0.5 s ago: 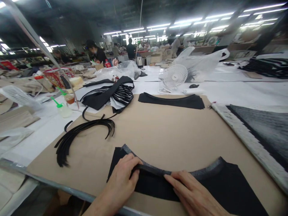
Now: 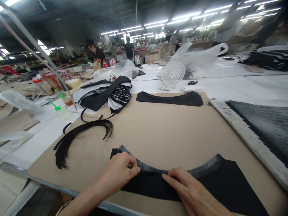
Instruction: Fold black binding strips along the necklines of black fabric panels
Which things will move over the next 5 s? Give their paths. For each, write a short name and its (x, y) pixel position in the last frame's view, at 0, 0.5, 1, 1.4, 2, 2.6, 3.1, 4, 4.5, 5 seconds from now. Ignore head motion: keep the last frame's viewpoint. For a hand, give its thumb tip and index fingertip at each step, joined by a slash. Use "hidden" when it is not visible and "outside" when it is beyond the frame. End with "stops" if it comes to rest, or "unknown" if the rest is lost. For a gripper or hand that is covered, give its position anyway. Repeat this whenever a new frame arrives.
black fabric neckline panel: (169, 189) (164, 189) (163, 189) (174, 198) (181, 200) (171, 192) (169, 191) (170, 192) (169, 193) (185, 189)
black binding strip: (170, 173) (169, 173) (168, 173) (167, 176) (180, 184) (169, 175) (167, 176) (170, 175) (170, 174) (173, 174)
left hand: (139, 170)/(135, 178) (135, 164)/(134, 169) (136, 163)/(135, 169) (159, 164)/(152, 176) (162, 201)/(171, 189) (153, 188)/(163, 178) (153, 191)/(158, 163) (142, 170)/(142, 170) (141, 170)/(140, 172) (139, 164)/(135, 164)
right hand: (183, 190)/(162, 183) (185, 191)/(163, 181) (184, 189)/(163, 180) (158, 182)/(157, 179) (196, 175)/(192, 176) (179, 190)/(171, 179) (182, 186)/(165, 179) (189, 191)/(165, 181) (189, 191)/(165, 180) (160, 185)/(144, 174)

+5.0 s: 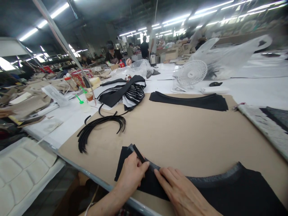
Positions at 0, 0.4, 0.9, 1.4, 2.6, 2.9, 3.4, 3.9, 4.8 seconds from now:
black fabric neckline panel: (198, 197) (196, 191) (193, 188) (149, 179) (139, 178) (138, 177) (171, 179) (170, 181) (164, 179)
black binding strip: (185, 179) (185, 177) (184, 177) (184, 176) (177, 176) (177, 176) (173, 174) (170, 173) (166, 171)
left hand: (149, 162)/(145, 161) (139, 152)/(136, 154) (135, 153)/(135, 155) (136, 153)/(133, 153) (128, 146)/(127, 147) (129, 159)/(138, 155) (131, 150)/(137, 142) (132, 150)/(134, 150) (126, 150)/(133, 151)
right hand: (170, 186)/(154, 172) (173, 185)/(155, 172) (171, 184)/(154, 172) (164, 179)/(150, 171) (147, 172)/(139, 162) (147, 172)/(140, 164) (144, 167)/(139, 164) (138, 156)/(136, 153) (140, 164)/(132, 155)

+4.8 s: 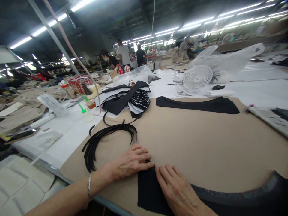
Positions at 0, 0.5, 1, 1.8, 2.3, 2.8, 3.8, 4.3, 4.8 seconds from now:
black fabric neckline panel: (205, 203) (158, 195) (154, 193) (156, 193) stops
black binding strip: (203, 192) (202, 193) (197, 190) (201, 190) (202, 190) hidden hidden hidden (209, 189)
left hand: (147, 166)/(156, 167) (139, 172)/(150, 166) (140, 167)/(147, 166) (144, 157)/(148, 162) (142, 162)/(148, 163) (142, 172)/(150, 166) (142, 176)/(149, 166) (142, 175)/(147, 166) (138, 173)/(149, 163)
right hand: (165, 183)/(155, 172) (161, 174)/(151, 164) (159, 175)/(150, 164) (160, 177)/(153, 165) (158, 175)/(151, 166) (160, 171)/(148, 164) (162, 168)/(145, 162) (165, 166)/(144, 157) (161, 175)/(149, 168)

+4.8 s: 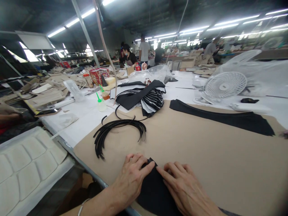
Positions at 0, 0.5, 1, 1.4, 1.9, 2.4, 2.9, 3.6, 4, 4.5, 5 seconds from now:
black fabric neckline panel: (160, 197) (170, 204) outside outside outside outside outside outside outside outside outside
black binding strip: (225, 212) (219, 206) (226, 211) outside outside outside (207, 207) outside outside outside outside
left hand: (143, 171)/(156, 164) (137, 164)/(151, 164) (145, 165)/(156, 169) (161, 175)/(172, 177) (175, 188)/(185, 195) (179, 189)/(185, 199) (180, 204)/(194, 197) (180, 205)/(199, 207) (187, 210)/(212, 211) (177, 198)/(201, 210) (204, 215)/outside
right hand: (167, 180)/(155, 169) (168, 181)/(156, 171) (170, 181)/(158, 168) (191, 202)/(185, 188) (196, 203)/(191, 197) (200, 205)/(196, 207) (213, 209)/outside outside outside outside outside

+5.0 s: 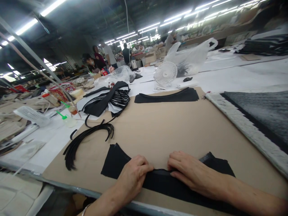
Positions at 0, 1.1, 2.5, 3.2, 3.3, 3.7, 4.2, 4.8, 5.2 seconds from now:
black fabric neckline panel: (164, 185) (167, 186) (174, 190) (175, 192) (176, 192) (175, 191) (167, 187) (164, 186) (163, 186)
left hand: (147, 170)/(156, 172) (152, 188)/(165, 177) (169, 183)/(181, 174) (171, 185)/(185, 175) (172, 186)/(187, 175) (175, 185)/(191, 180) (181, 187)/(196, 177) (187, 186)/(203, 179) (193, 187)/(208, 180)
right hand: (173, 173)/(172, 176) (176, 177)/(176, 175) (193, 181)/(189, 180) (204, 181)/(202, 185) (205, 181)/(203, 184) (208, 181)/(205, 185) (212, 181)/(210, 185) (219, 180)/(218, 183) (225, 181)/(221, 183)

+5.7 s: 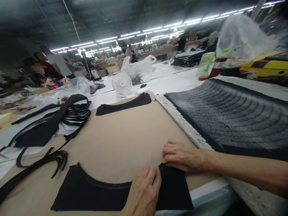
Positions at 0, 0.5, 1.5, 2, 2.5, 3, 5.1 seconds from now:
left hand: (152, 182)/(160, 168) (149, 183)/(162, 165) (156, 178)/(165, 163) (158, 176)/(166, 162) (160, 176)/(166, 161) (158, 180)/(163, 166) (111, 205)/(108, 181)
right hand: (168, 164)/(167, 166) (169, 164)/(165, 165) (173, 162)/(167, 165) (174, 162)/(168, 163) (177, 161)/(172, 164) (177, 170)/(165, 167) unknown

